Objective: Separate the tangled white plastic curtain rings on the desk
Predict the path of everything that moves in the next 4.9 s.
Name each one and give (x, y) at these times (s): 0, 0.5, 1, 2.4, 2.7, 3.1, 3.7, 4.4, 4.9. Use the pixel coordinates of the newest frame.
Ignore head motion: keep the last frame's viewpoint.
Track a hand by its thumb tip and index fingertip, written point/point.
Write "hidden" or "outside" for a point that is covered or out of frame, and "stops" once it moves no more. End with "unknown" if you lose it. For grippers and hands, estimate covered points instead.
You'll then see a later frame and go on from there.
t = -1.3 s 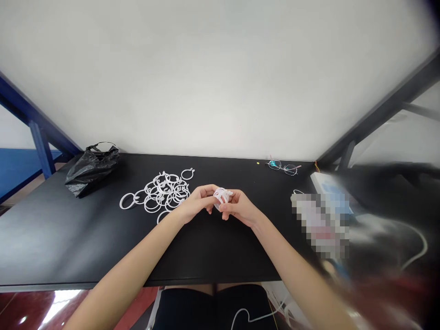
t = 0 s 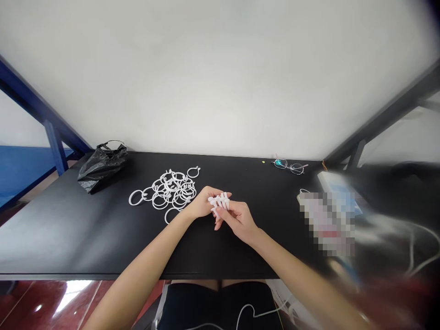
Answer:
small stack of white curtain rings: (219, 203) (218, 199) (228, 186) hidden hidden hidden hidden hidden hidden
tangled pile of white curtain rings: (173, 190) (173, 190) (173, 190) (216, 198) (217, 197) (215, 197) (210, 201) (216, 197) (224, 196)
left hand: (231, 199)/(224, 208) (229, 195)/(223, 200) (179, 168)/(178, 167) (221, 186)/(223, 182) (218, 184)/(219, 184) (210, 183)/(219, 181) (205, 170)/(210, 174) (200, 166)/(204, 170) (214, 177)/(217, 181)
right hand: (217, 209)/(217, 222) (214, 212)/(216, 213) (223, 192)/(224, 192) (207, 214)/(216, 181) (209, 211)/(215, 182) (207, 210)/(211, 185) (208, 207)/(211, 188) (197, 228)/(194, 231) (207, 208)/(204, 211)

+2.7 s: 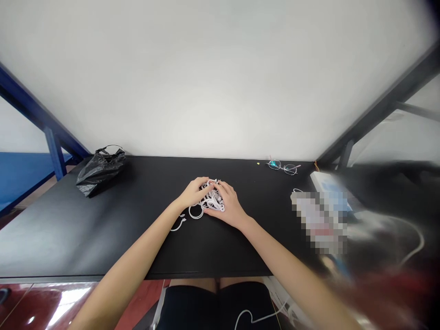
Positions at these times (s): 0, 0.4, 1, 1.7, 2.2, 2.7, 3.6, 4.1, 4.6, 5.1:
left hand: (213, 186)/(215, 185) (206, 185)/(215, 183) (201, 172)/(206, 176) (196, 169)/(201, 172) (210, 178)/(213, 182) (205, 218)/(213, 181) (216, 197)/(217, 191) (215, 199)/(212, 191) (205, 221)/(213, 184) (215, 206)/(214, 183)
right hand: (205, 211)/(211, 183) (204, 211)/(207, 187) (204, 207)/(207, 189) (193, 229)/(191, 231) (204, 208)/(201, 212) (213, 204)/(221, 181) (216, 192)/(211, 189) (225, 193)/(218, 184) (217, 217)/(216, 183) (215, 198)/(217, 183)

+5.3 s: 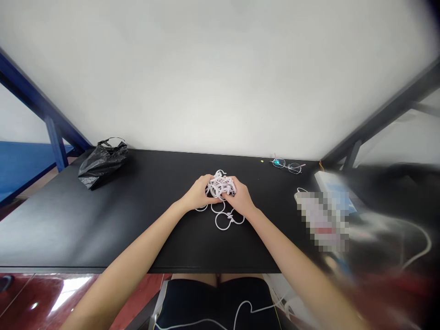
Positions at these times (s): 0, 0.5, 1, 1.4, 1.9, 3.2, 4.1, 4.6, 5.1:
left hand: (221, 200)/(218, 182) (220, 195)/(217, 178) (212, 189)/(216, 184) (209, 188)/(216, 180) (207, 188)/(218, 181) (213, 185)/(216, 185) (213, 178)/(212, 179) (208, 170)/(207, 177) (216, 180)/(218, 181)
right hand: (224, 192)/(223, 181) (226, 186)/(226, 177) (229, 184)/(228, 178) (232, 179)/(232, 178) (233, 177)/(232, 179) (231, 184)/(229, 183) (226, 188)/(226, 181) (227, 200)/(222, 182) (223, 202)/(228, 201)

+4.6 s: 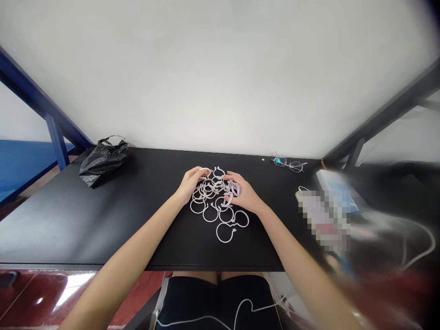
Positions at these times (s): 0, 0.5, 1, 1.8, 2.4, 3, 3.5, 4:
white plastic curtain ring: (225, 233) (225, 233) (225, 233) (223, 190) (222, 185) (222, 182) (219, 184) (211, 170)
left hand: (209, 169)/(207, 175) (217, 178)/(218, 179) (217, 181)/(218, 182) (218, 182)/(218, 182) (220, 189)/(220, 187) (220, 185)/(220, 187) (216, 178)/(215, 180) (207, 169)/(208, 172)
right hand: (227, 198)/(222, 180) (223, 200)/(228, 200) (222, 224)/(212, 214) (224, 195)/(217, 193) (227, 186)/(226, 184) (227, 186)/(226, 184) (229, 187)/(225, 185) (232, 191)/(223, 188)

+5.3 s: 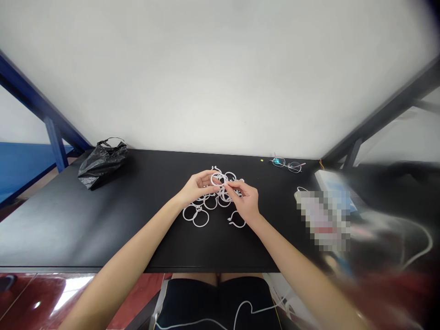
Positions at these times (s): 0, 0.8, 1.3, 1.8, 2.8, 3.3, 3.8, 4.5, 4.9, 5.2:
white plastic curtain ring: (217, 180) (214, 183) (214, 182) (204, 171) (196, 166) (193, 169) (200, 190) stops
left hand: (218, 189)/(220, 174) (221, 189)/(220, 179) (219, 186)/(217, 177) (204, 166)/(207, 169) (192, 160)/(203, 165) (189, 161)/(197, 166) (185, 165)/(186, 165) (197, 185)/(202, 178) (198, 185)/(204, 185) (200, 185)/(205, 182)

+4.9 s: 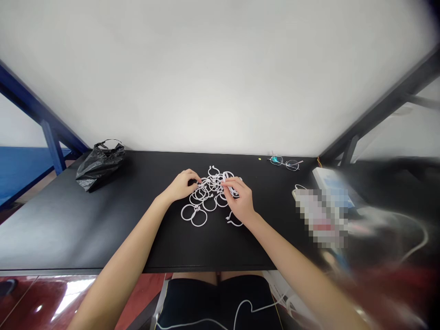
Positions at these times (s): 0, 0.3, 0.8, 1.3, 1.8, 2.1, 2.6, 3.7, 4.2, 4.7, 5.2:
white plastic curtain ring: (198, 189) (197, 187) (191, 180) (172, 175) (168, 176) (166, 177) (161, 178) stops
white plastic curtain ring: hidden hidden hidden hidden hidden hidden hidden (210, 182) (210, 184) (209, 183) (189, 169)
left hand: (196, 184)/(202, 184) (199, 185)/(203, 182) (191, 181)/(187, 185) (169, 172)/(167, 172) (186, 174)/(185, 170) (172, 173)/(178, 172) (209, 176)/(211, 170) (216, 185)/(215, 180) (215, 184)/(215, 182) (216, 185)/(213, 184) (196, 164)/(186, 172)
right hand: (226, 186)/(220, 187) (226, 187)/(220, 188) (226, 186)/(220, 188) (227, 186)/(221, 187) (229, 184)/(224, 183) (228, 185)/(223, 184) (224, 188)/(217, 188) (218, 190)/(217, 189) stops

